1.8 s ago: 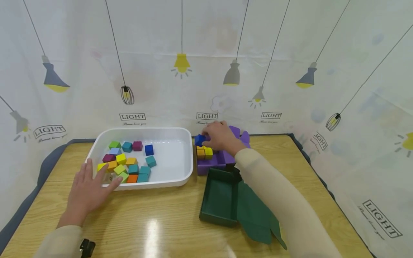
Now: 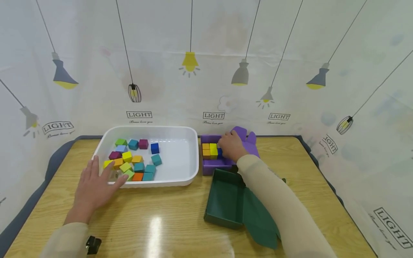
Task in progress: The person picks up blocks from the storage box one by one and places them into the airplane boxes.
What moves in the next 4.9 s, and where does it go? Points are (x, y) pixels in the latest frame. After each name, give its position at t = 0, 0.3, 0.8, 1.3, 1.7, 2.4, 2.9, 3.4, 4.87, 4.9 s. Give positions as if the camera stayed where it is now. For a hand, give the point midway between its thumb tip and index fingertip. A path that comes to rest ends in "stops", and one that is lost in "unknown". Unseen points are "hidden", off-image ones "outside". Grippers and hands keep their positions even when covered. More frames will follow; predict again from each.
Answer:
teal cube: (156, 160) (156, 160) (156, 160) (156, 160) (156, 160) (156, 160) (156, 160) (156, 160) (165, 151) (168, 149)

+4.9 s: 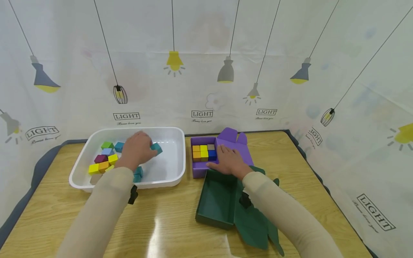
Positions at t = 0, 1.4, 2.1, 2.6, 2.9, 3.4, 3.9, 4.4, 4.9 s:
teal cube: (156, 148) (199, 162) stops
teal cube: (139, 171) (139, 171) (139, 171) (139, 171) (139, 171) (137, 168) (138, 167) (165, 149) (195, 149)
left hand: (158, 150) (197, 157) (180, 147) (146, 163) (146, 170) (143, 168) (143, 165) (168, 150) (198, 148)

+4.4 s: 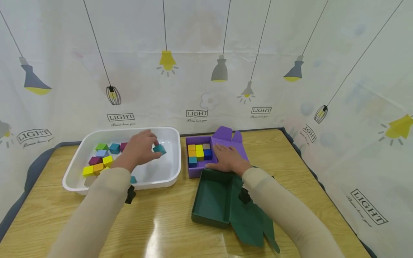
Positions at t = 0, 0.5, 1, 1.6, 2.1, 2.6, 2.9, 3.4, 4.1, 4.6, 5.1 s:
teal cube: (159, 149) (190, 148) (200, 156) (200, 159) stops
teal cube: (133, 180) (133, 180) (133, 180) (133, 180) (133, 180) (133, 180) (133, 180) (133, 180) (131, 179) (132, 172) (145, 159)
left hand: (163, 151) (193, 148) (201, 154) (201, 157) (199, 156) (179, 154) (150, 160) (133, 178) (133, 177) (136, 172) (147, 159)

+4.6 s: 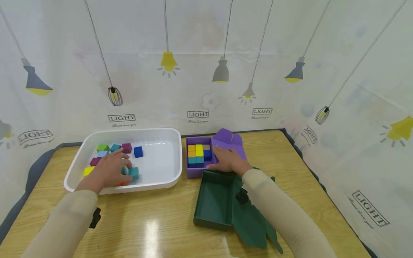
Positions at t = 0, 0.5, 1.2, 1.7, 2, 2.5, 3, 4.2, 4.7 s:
teal cube: (134, 173) (146, 160) (200, 154) (208, 156) stops
left hand: (137, 173) (148, 160) (199, 153) (207, 156) (207, 158) (207, 154) (194, 150) (125, 170) (126, 172)

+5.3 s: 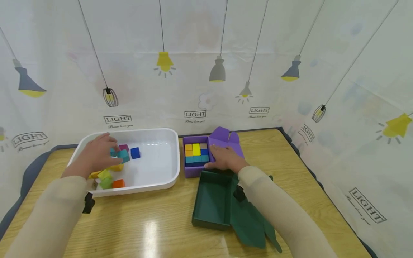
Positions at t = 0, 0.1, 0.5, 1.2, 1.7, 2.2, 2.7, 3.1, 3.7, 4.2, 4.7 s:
teal cube: (123, 156) (129, 152) (167, 146) (190, 158) (191, 160) stops
left hand: (128, 157) (134, 153) (168, 147) (192, 158) (191, 158) (190, 158) (190, 155) (181, 151) (138, 151) (139, 153) (141, 157)

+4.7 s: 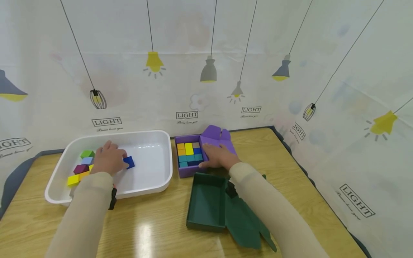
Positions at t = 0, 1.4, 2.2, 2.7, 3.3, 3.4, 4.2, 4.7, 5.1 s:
dark blue cube: (129, 163) (191, 157) (191, 161) stops
brown wooden cube: (77, 191) (77, 191) (77, 191) (77, 191) (77, 191) (77, 191) hidden hidden (104, 173)
left hand: (132, 160) (191, 155) (190, 161) (189, 159) (172, 154) (166, 153) (111, 165) (112, 171) (113, 168)

